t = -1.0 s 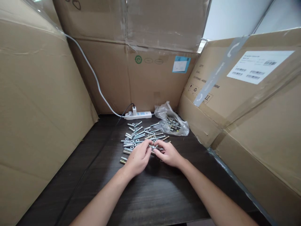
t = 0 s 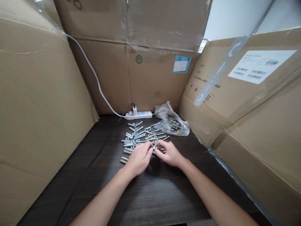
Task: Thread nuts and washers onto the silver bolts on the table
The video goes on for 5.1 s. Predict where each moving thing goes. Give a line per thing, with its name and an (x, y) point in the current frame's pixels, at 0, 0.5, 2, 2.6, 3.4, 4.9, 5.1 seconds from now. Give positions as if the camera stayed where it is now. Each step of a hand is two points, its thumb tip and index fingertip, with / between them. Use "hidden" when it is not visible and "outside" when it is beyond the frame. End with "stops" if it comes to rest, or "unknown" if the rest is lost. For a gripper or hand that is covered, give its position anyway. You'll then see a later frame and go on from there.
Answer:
left hand: (152, 149)/(153, 152) (152, 149)/(155, 151) (153, 150)/(155, 147) (155, 151)/(153, 156) (153, 148)/(152, 155) (154, 150)/(151, 157) (153, 149)/(150, 159)

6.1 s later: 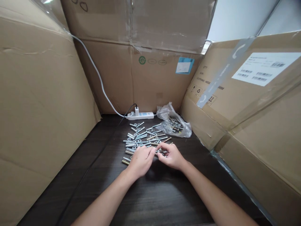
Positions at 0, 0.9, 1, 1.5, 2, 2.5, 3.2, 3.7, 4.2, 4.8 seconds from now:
silver spring washer: hidden hidden hidden (156, 149) (155, 149) (153, 155) hidden hidden hidden hidden
silver flat washer: hidden hidden hidden (157, 149) (156, 149) (154, 153) (152, 156) hidden hidden hidden
left hand: (156, 149)/(154, 159) (154, 146)/(154, 152) (155, 145)/(153, 153) (156, 147)/(155, 152) (155, 147)/(153, 151) (157, 147)/(155, 154) (157, 149)/(156, 153) (159, 149)/(156, 157) stops
right hand: (158, 155)/(157, 153) (159, 152)/(157, 150) (159, 152)/(156, 150) (157, 153)/(153, 148) (157, 153)/(153, 149) (156, 155)/(153, 152) (158, 150)/(156, 151) (159, 150)/(159, 152) (162, 150)/(159, 152) (161, 145)/(162, 152)

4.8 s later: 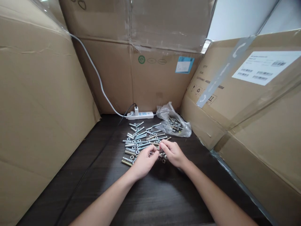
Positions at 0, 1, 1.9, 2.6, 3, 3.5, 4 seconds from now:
silver bolt: (162, 153) (171, 162) (170, 159) stops
metal bolt sleeve: (160, 155) (161, 165) (158, 162) hidden hidden hidden hidden
left hand: (160, 152)/(158, 157) (156, 165)/(158, 166) (164, 180)/(165, 182) (163, 175)/(171, 175) (158, 162)/(164, 164) (157, 163)/(163, 165) (158, 165)/(163, 167)
right hand: (161, 145)/(162, 152) (176, 160)/(175, 162) (175, 155)/(174, 157) (176, 153)/(175, 157) (179, 151)/(178, 153) (189, 132)/(185, 134) (186, 141)/(186, 140)

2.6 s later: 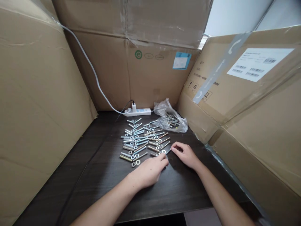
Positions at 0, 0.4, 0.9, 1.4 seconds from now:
left hand: (160, 168)/(168, 168) (155, 156)/(161, 158) (155, 157)/(160, 159) (156, 159)/(160, 161)
right hand: (172, 148)/(172, 151) (175, 145)/(175, 148) (185, 128)/(181, 130) (182, 136)/(182, 135)

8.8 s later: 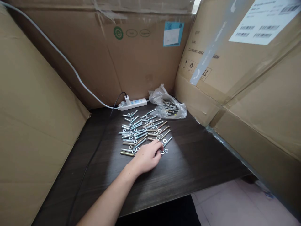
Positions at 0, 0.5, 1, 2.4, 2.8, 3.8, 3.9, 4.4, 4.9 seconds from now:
left hand: (158, 152)/(163, 152) (158, 152)/(163, 153) (158, 152)/(163, 153) (158, 145)/(159, 145) (158, 145)/(158, 148) (156, 145)/(157, 148) stops

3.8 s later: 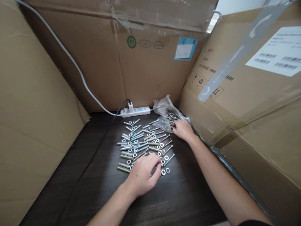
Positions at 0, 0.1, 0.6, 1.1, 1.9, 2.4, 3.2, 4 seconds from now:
silver bolt with nut: hidden hidden hidden hidden (167, 118) (161, 134) (150, 149) (156, 151)
left hand: (159, 165)/(160, 169) (159, 165)/(160, 168) (158, 165)/(160, 169) (157, 163)/(158, 167) (157, 163)/(158, 167) (151, 153)/(153, 146) (148, 150)/(149, 151) (149, 153)/(154, 150)
right hand: (175, 128)/(173, 127) (174, 129)/(174, 129) (179, 134)/(180, 135) (171, 116)/(170, 115) (167, 122)/(169, 122) (164, 135)/(162, 136) (152, 153)/(150, 152) (153, 155)/(152, 150)

